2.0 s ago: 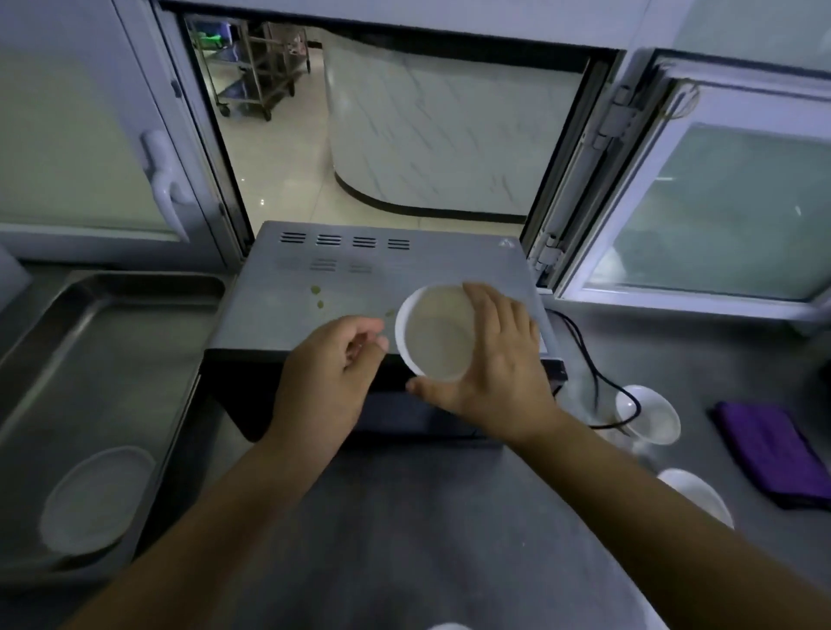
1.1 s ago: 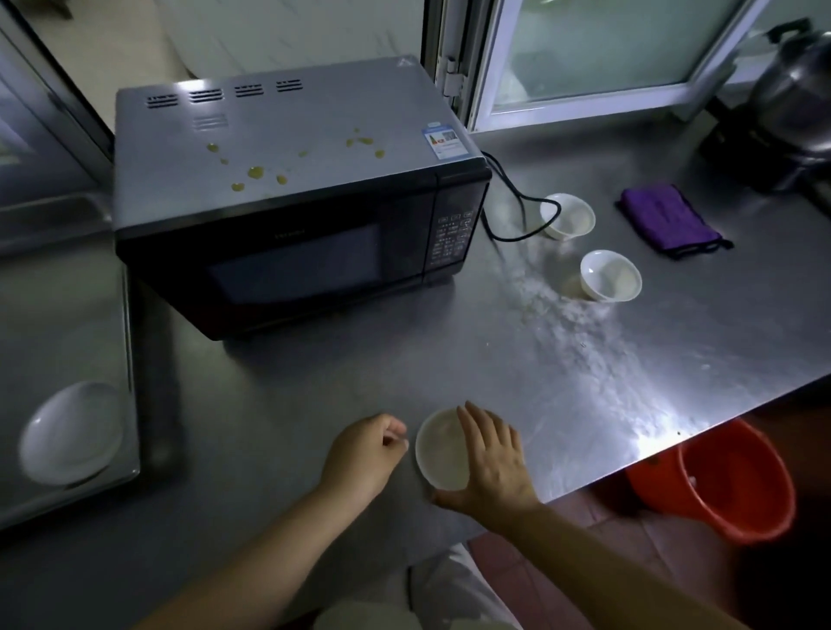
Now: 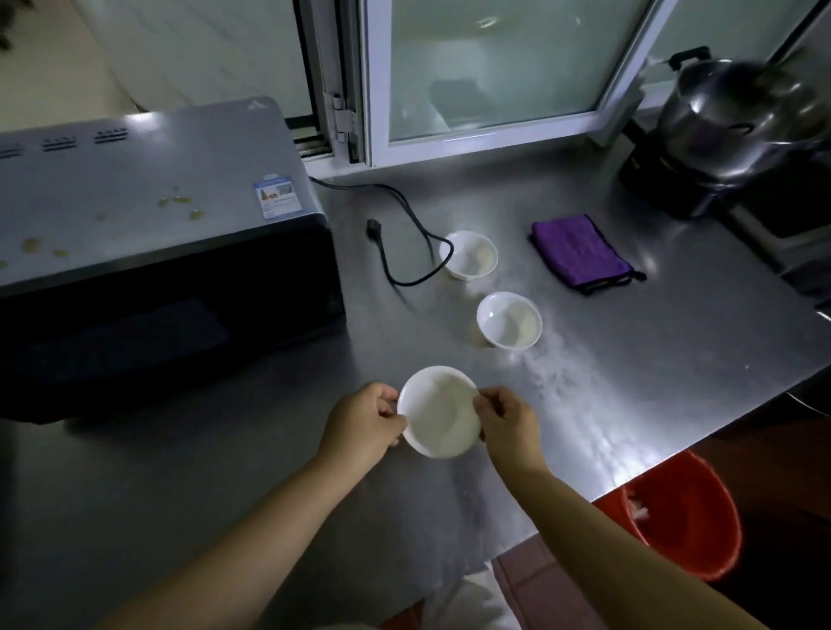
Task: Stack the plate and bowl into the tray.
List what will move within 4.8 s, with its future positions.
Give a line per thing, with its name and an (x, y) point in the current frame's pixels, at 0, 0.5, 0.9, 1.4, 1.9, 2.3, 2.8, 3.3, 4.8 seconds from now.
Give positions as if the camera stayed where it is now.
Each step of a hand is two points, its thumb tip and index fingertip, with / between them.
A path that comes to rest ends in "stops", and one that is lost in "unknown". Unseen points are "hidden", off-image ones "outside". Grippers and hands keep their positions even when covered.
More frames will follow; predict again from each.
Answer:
small white bowl: (439, 412) (494, 331) (488, 338) (486, 330) (454, 255) (456, 271) (483, 288) (486, 286) outside
left hand: (399, 420)/(401, 406) (484, 321)/(493, 316) (487, 321)/(492, 315) (486, 316)/(493, 310) (460, 249)/(465, 240) (442, 263)/(439, 251) (476, 266)/(481, 273) (484, 273)/(483, 271) outside
right hand: (478, 400)/(472, 400) (546, 298)/(543, 297) (540, 301)/(535, 302) (535, 296)/(536, 292) (503, 226)/(500, 223) (499, 239)/(496, 237) (524, 255)/(523, 245) (530, 263)/(525, 256) outside

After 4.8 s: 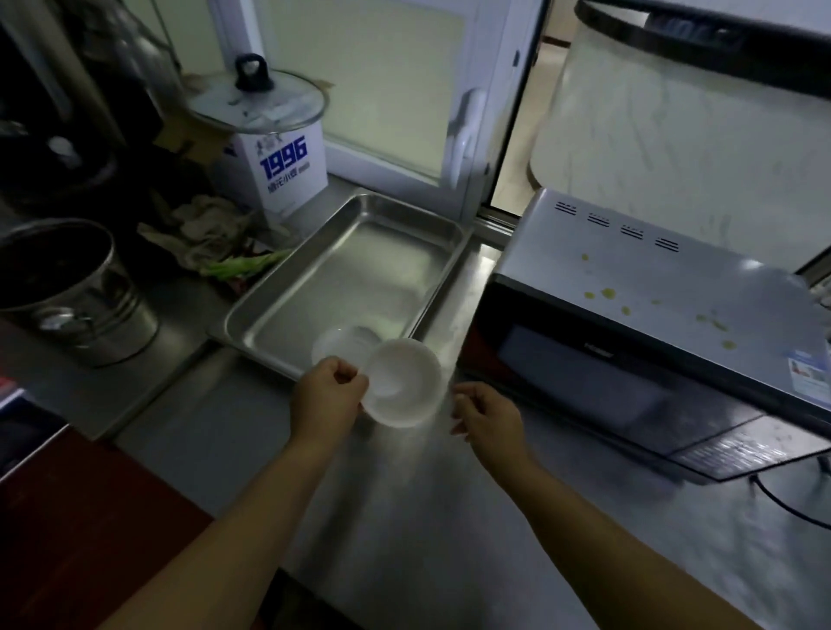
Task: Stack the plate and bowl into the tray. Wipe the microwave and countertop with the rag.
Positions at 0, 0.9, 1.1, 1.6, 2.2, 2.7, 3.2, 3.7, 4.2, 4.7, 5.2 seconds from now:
small white bowl: (400, 383) (289, 338) (288, 335) stops
left hand: (361, 382)/(360, 382) (248, 298)/(262, 297) (247, 301)/(260, 294) (327, 306)/(338, 294) (590, 562)/(596, 554) outside outside outside outside outside outside
right hand: (459, 398)/(448, 397) (341, 344)/(330, 337) (337, 345)/(326, 337) (374, 361)/(367, 353) outside outside outside outside outside outside outside

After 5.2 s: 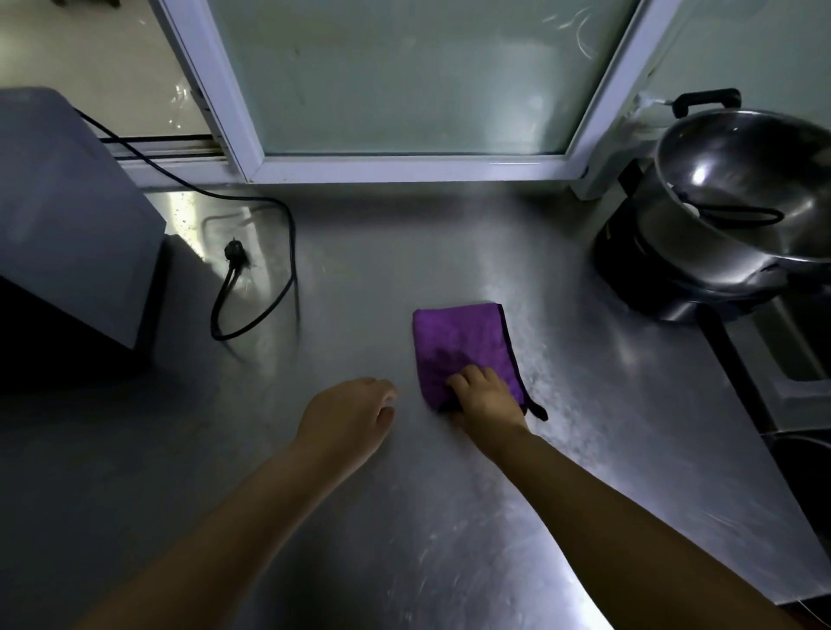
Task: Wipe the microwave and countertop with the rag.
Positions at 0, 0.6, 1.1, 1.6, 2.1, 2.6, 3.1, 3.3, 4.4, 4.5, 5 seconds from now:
purple rag with black trim: (466, 355) (375, 432) (100, 488) outside outside outside outside outside outside outside outside
left hand: (389, 396)/(397, 389) (335, 404)/(348, 363) outside outside outside outside outside outside outside outside outside
right hand: (447, 407)/(449, 381) (394, 393)/(356, 387) (149, 441)/(126, 417) outside outside outside outside outside outside outside outside

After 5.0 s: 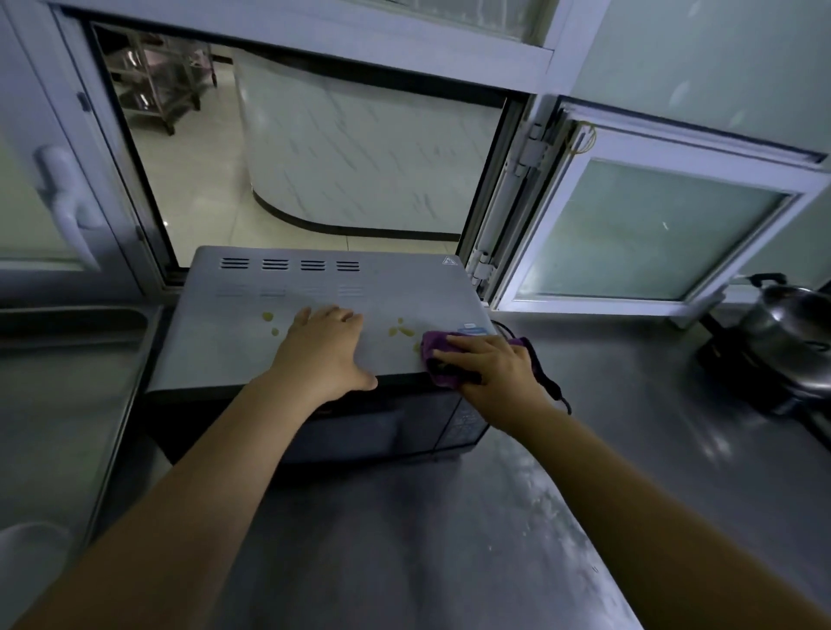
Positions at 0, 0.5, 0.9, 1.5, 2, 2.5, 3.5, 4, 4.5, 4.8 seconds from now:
purple rag with black trim: (451, 359) (425, 291) (405, 258) (408, 320) (399, 363) (381, 297) (355, 291) (341, 362) (327, 286) (322, 255)
left hand: (381, 379)/(361, 320) (383, 374)/(367, 305) (382, 374)/(365, 311) (308, 360)/(298, 341) (187, 333)/(206, 313) (202, 334)/(212, 329) (203, 338)/(214, 336) (188, 340)/(200, 342) (203, 335)/(205, 333) (204, 337)/(205, 334)
right hand: (455, 378)/(432, 347) (424, 302)/(406, 281) (400, 266)/(388, 251) (413, 335)/(390, 315) (404, 384)/(382, 357) (382, 308)/(364, 289) (358, 307)/(334, 286) (345, 385)/(317, 353) (329, 299)/(303, 278) (322, 263)/(302, 246)

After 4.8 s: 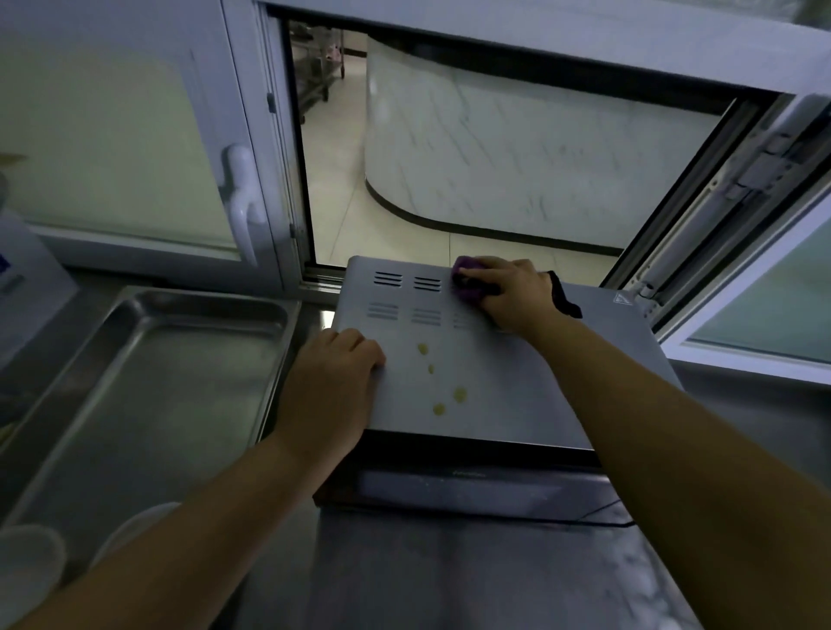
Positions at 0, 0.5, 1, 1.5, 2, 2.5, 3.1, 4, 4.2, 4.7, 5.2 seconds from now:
purple rag with black trim: (480, 282) (467, 308) (451, 413) (432, 321) (410, 263) (400, 324) (359, 393) (344, 264) (329, 303) (286, 416) (315, 323)
left hand: (367, 372)/(370, 370) (366, 372)/(371, 372) (351, 382)/(366, 378) (348, 368)/(350, 352) (343, 378)/(363, 337) (325, 398)/(319, 350) (250, 395)/(255, 367) (191, 405)/(205, 387) (200, 410)/(214, 391) (213, 434)/(230, 410) (201, 417)/(217, 402)
right hand: (479, 291)/(460, 269) (463, 323)/(445, 299) (445, 443)/(417, 400) (425, 335)/(406, 306) (408, 272)/(391, 250) (391, 341)/(372, 309) (358, 423)/(337, 374) (331, 279)/(326, 252) (313, 320)/(308, 292) (265, 449)/(261, 410) (297, 341)/(294, 314)

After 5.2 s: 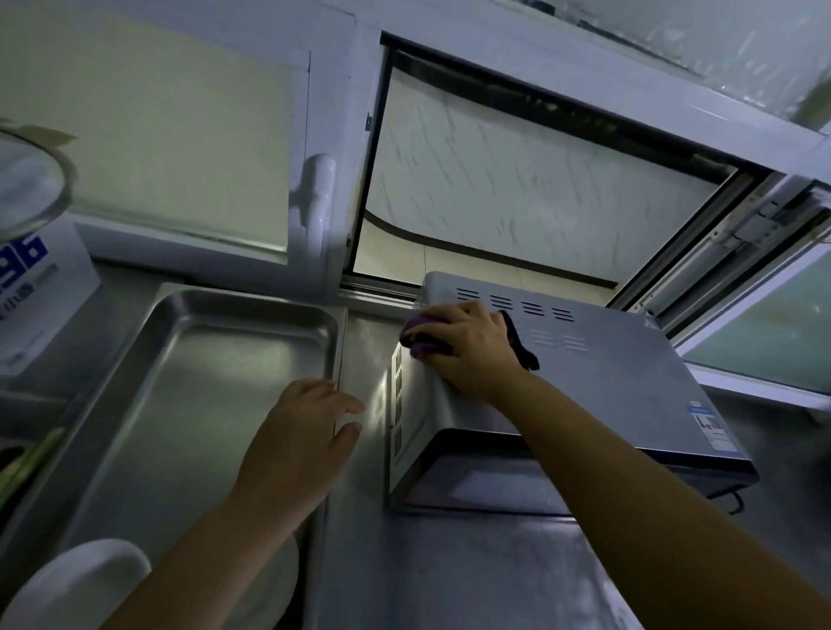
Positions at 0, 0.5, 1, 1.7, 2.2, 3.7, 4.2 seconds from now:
purple rag with black trim: (432, 335) (430, 290) (457, 385) (618, 431) (721, 435) (578, 371) (693, 381)
left hand: (349, 422)/(361, 408) (354, 424)/(366, 418) (408, 414)/(414, 395) (595, 469)/(593, 452) (633, 462)/(633, 445) (524, 439)/(528, 425) (642, 453)/(647, 434)
right hand: (418, 352)/(408, 326) (417, 303)/(412, 282) (443, 408)/(428, 376) (620, 458)/(602, 422) (722, 453)/(711, 425) (570, 382)/(559, 353) (687, 388)/(677, 364)

